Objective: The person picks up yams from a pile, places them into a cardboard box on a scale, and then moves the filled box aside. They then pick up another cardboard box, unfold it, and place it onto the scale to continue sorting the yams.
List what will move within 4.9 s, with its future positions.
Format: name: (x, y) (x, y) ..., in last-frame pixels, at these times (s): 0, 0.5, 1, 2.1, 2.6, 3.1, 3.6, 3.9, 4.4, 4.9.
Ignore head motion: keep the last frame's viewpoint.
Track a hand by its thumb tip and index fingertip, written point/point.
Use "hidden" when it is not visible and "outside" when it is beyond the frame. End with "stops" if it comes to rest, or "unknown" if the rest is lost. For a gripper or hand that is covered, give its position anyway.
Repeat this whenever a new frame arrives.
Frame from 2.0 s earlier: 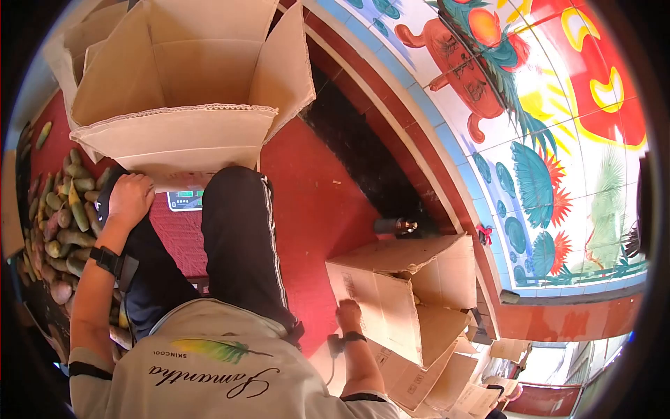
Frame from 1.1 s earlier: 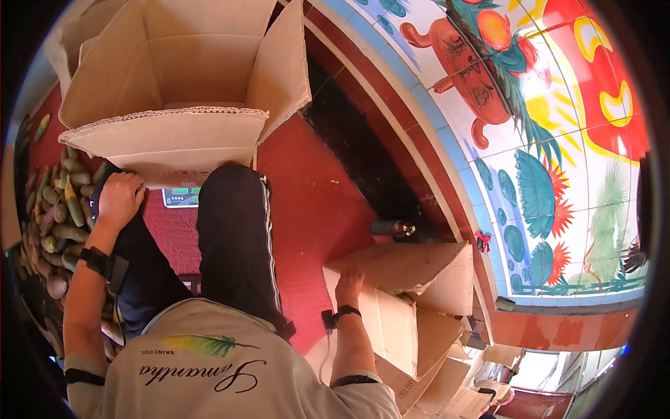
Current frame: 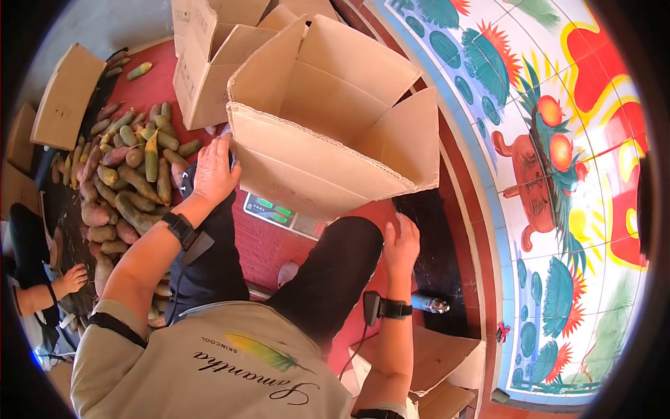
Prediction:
open cardboard box: (325, 131) (330, 126) (337, 128) (335, 129) (338, 137) (336, 133) (335, 133) (340, 129) (338, 144) (340, 141)
left hand: (236, 164)/(228, 139) (246, 174)/(239, 143) (251, 182)/(249, 150) (247, 183)/(243, 151) (240, 173)/(237, 147) (214, 160)/(216, 145) (162, 157)/(165, 144) (156, 212)/(157, 203) (179, 271)/(178, 269) (197, 262)/(198, 249)
right hand: (391, 226)/(400, 216) (367, 209)/(381, 195) (376, 208)/(391, 194) (371, 214)/(392, 200) (373, 214)/(393, 202) (375, 214)/(394, 202) (377, 214)/(393, 203) (378, 215)/(391, 204) (383, 216)/(392, 204) (383, 218)/(393, 204)

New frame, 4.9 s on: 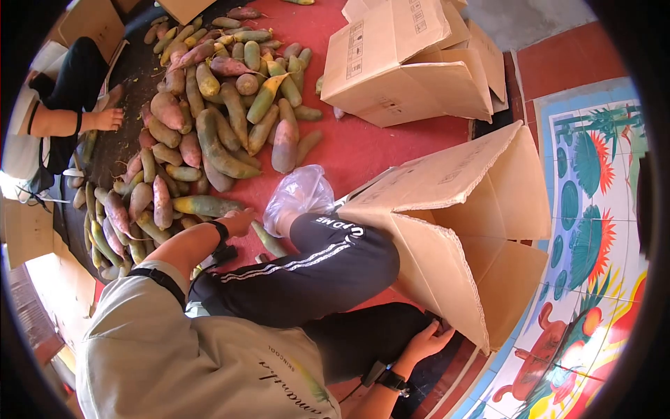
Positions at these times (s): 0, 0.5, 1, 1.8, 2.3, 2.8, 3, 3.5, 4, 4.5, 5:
slender green yam: (269, 240) (263, 248) (252, 193) (498, 210) hidden hidden hidden hidden hidden hidden hidden
left hand: (244, 228)/(253, 215) (238, 245)/(234, 241) (243, 201)/(230, 205) (524, 255)/(495, 247) (477, 256)/(465, 236) (472, 262)/(444, 246) (465, 262)/(446, 250) (466, 248)/(456, 243) (459, 239)/(446, 233) (485, 259)/(483, 240) (463, 249)/(499, 210)

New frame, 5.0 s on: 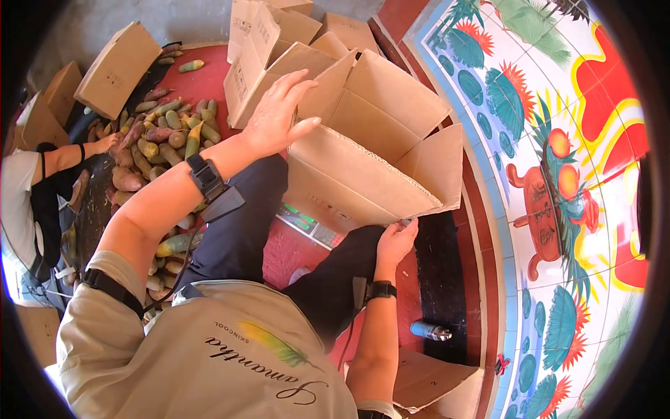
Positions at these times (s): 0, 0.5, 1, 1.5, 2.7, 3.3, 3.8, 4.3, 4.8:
large pink yam: hidden hidden hidden hidden hidden (141, 246) (141, 249) (166, 169) (369, 146)
left hand: (314, 118)/(314, 82) (302, 136)/(290, 99) (309, 149)/(296, 113) (310, 157)/(297, 115) (158, 221)/(156, 218) (154, 265)/(136, 260) (156, 260)/(148, 266) (171, 191)/(176, 191) (315, 199)/(342, 156)
right hand: (396, 224)/(414, 215) (400, 226)/(415, 219) (394, 223)/(407, 216) (394, 223)/(409, 212) (403, 223)/(412, 214) (401, 223)/(412, 213) (413, 235)/(432, 223) (433, 229)/(450, 214) (378, 206)/(408, 168)

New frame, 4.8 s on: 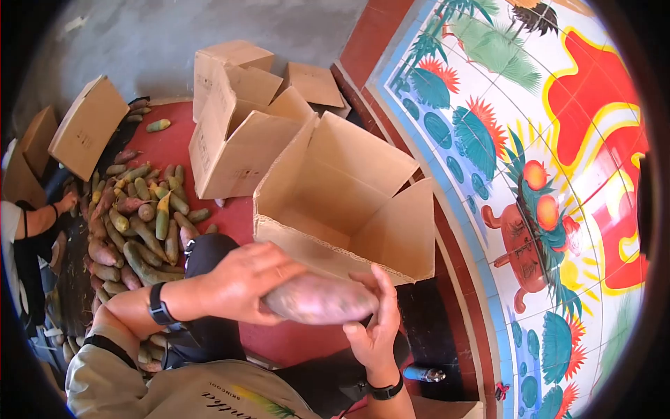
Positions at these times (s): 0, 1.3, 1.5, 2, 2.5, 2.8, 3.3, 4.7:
open cardboard box: (340, 204) (342, 213) (339, 214) (340, 217) (337, 218) (336, 219) (344, 224) (339, 220)
large pink yam: (319, 300) (388, 252) (389, 250) (397, 251) (389, 253) hidden hidden hidden
left hand: (280, 310)/(302, 270) (276, 247)/(278, 229) (272, 244)/(279, 230) (273, 248)/(280, 235) unknown
right hand: (342, 317)/(373, 271) (385, 252)/(401, 240) (387, 251)/(402, 239) (390, 255)/(398, 242) (381, 262)/(381, 250) (388, 255)/(387, 251) (366, 282)/(372, 269) (371, 312)/(374, 306)

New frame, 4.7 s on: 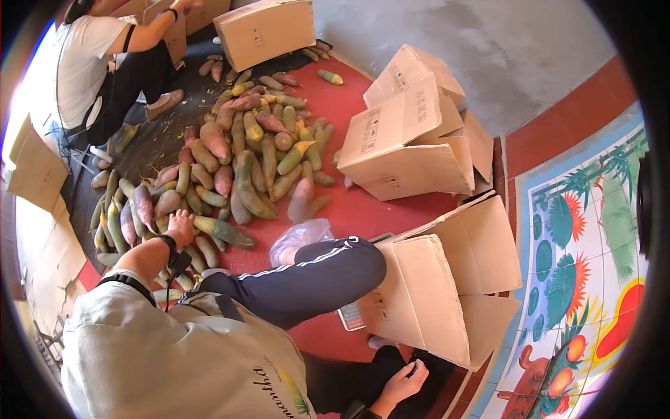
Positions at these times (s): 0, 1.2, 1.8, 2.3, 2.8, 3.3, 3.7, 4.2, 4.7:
purple tapered yam: (143, 205) (148, 193) (387, 173) (483, 264) hidden hidden hidden hidden hidden
left hand: (191, 235)/(193, 220) (158, 201)/(144, 193) (348, 181)/(354, 151) (461, 258)/(480, 245) (429, 266)/(434, 267) (455, 253)/(459, 252) (375, 200)/(384, 196) (199, 226)/(198, 223) (195, 236)/(195, 235)
right hand: (414, 364)/(418, 361) (412, 355)/(415, 352) (415, 360)/(418, 358) (416, 367)/(419, 364) (418, 362)/(421, 359) (418, 358)/(432, 352) (419, 358)/(431, 354) (418, 362)/(420, 360) (414, 367)/(417, 365)

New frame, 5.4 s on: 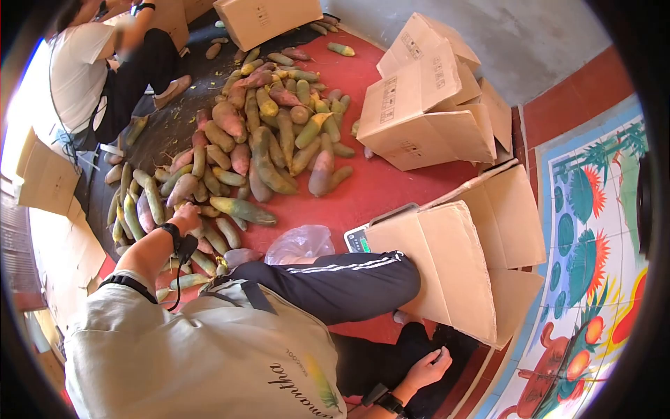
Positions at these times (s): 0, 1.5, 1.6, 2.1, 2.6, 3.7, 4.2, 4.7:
plump brownish yam: (183, 190) (227, 206) (228, 203) (230, 189) (223, 192) (533, 205) (471, 236) hidden
left hand: (197, 221)/(199, 212) (220, 196)/(212, 211) (224, 192)/(215, 208) (221, 194)/(214, 195) (215, 189)/(211, 192) (553, 164)/(546, 180) (480, 230)/(471, 227) (477, 194)/(476, 193)

